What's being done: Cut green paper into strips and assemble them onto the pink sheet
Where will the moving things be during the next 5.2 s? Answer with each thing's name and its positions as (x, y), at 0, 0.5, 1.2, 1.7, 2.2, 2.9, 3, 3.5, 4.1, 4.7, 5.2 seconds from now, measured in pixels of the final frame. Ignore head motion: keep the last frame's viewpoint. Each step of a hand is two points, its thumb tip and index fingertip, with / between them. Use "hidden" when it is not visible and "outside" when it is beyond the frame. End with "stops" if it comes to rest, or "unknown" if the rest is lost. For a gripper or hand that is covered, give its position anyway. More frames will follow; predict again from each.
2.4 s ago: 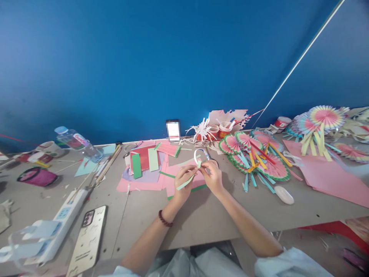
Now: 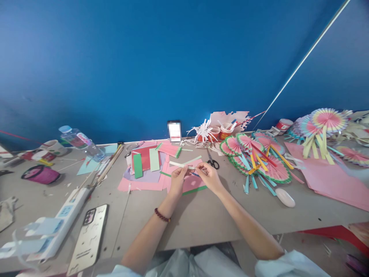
roll of double-sided tape: (196, 171) (196, 173) (196, 176) (195, 177) (194, 178) (194, 180) (194, 180) (193, 180) (194, 179) (195, 177) (196, 173)
left hand: (187, 165)/(192, 168) (194, 169)/(194, 170) (191, 171)/(191, 170) (188, 170)/(189, 170) (186, 169)/(187, 170) (184, 168)/(186, 168) (183, 168)/(185, 170) (181, 166)/(182, 172) (183, 168)/(187, 167) (187, 165)/(189, 167) (186, 164)/(189, 168)

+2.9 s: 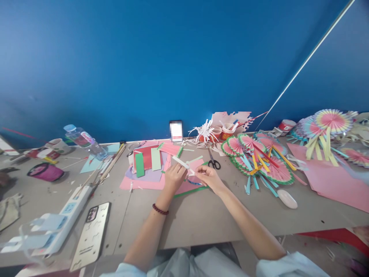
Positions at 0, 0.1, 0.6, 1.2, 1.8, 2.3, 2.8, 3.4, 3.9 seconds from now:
roll of double-sided tape: (195, 179) (195, 179) (195, 179) (195, 179) (197, 176) (198, 173) stops

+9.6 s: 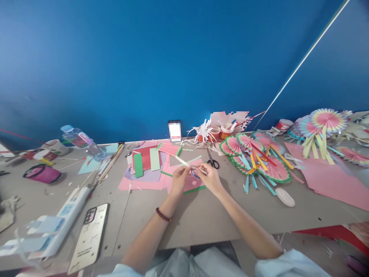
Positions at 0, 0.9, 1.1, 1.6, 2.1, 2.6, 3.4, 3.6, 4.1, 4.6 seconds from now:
pale green paper strip: (184, 163) (186, 164) (186, 163) (184, 165) (184, 165) (184, 164) (185, 165) (183, 164) (181, 167) (199, 182)
roll of double-sided tape: (197, 173) (198, 169) (198, 170) (198, 171) (197, 171) (197, 169) (198, 168) (197, 165) (198, 161) (197, 158)
left hand: (191, 166)/(193, 170) (192, 167)/(195, 169) (192, 167)/(195, 169) (193, 166)/(192, 172) (191, 167)/(192, 170) (188, 165)/(191, 167) (194, 168)/(192, 167) (194, 169)/(192, 167) (194, 170)/(195, 170) (196, 178)/(203, 179)

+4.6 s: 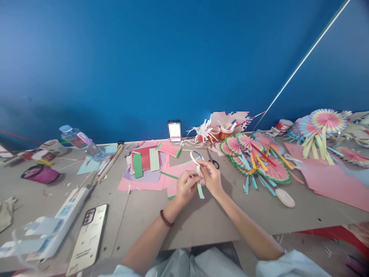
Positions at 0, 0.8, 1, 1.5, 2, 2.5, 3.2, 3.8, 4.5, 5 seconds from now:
pale green paper strip: (199, 182) (200, 181) (200, 181) (202, 180) (180, 171) (181, 176) (202, 205) (199, 170) (192, 171) (191, 172)
roll of double-sided tape: (197, 158) (198, 156) (198, 156) (199, 156) (195, 160) (194, 159) (202, 159) (207, 159) stops
left hand: (196, 178)/(203, 180) (197, 184)/(206, 181) (196, 182)/(205, 180) (201, 186)/(207, 180) (192, 173)/(195, 170) (192, 173)/(195, 172) (203, 187)/(207, 187) (211, 179)/(208, 182) (201, 182)/(199, 183) (196, 177)/(197, 183)

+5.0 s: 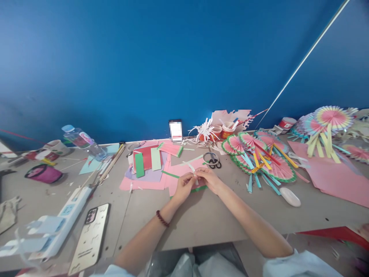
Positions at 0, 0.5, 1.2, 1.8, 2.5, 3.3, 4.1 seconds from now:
pale green paper strip: (193, 171) (193, 168) (201, 170) (203, 173) (204, 173) (204, 173) (206, 175)
left hand: (198, 176)/(199, 182) (198, 175)/(196, 185) (202, 178)/(201, 188) (204, 181)/(205, 187) (204, 181)/(207, 188) (203, 179)/(204, 183) (208, 187)/(205, 191)
right hand: (194, 173)/(196, 175) (194, 175)/(196, 178) (201, 164)/(202, 164) (205, 160)/(207, 161) (207, 159)/(209, 160) unknown

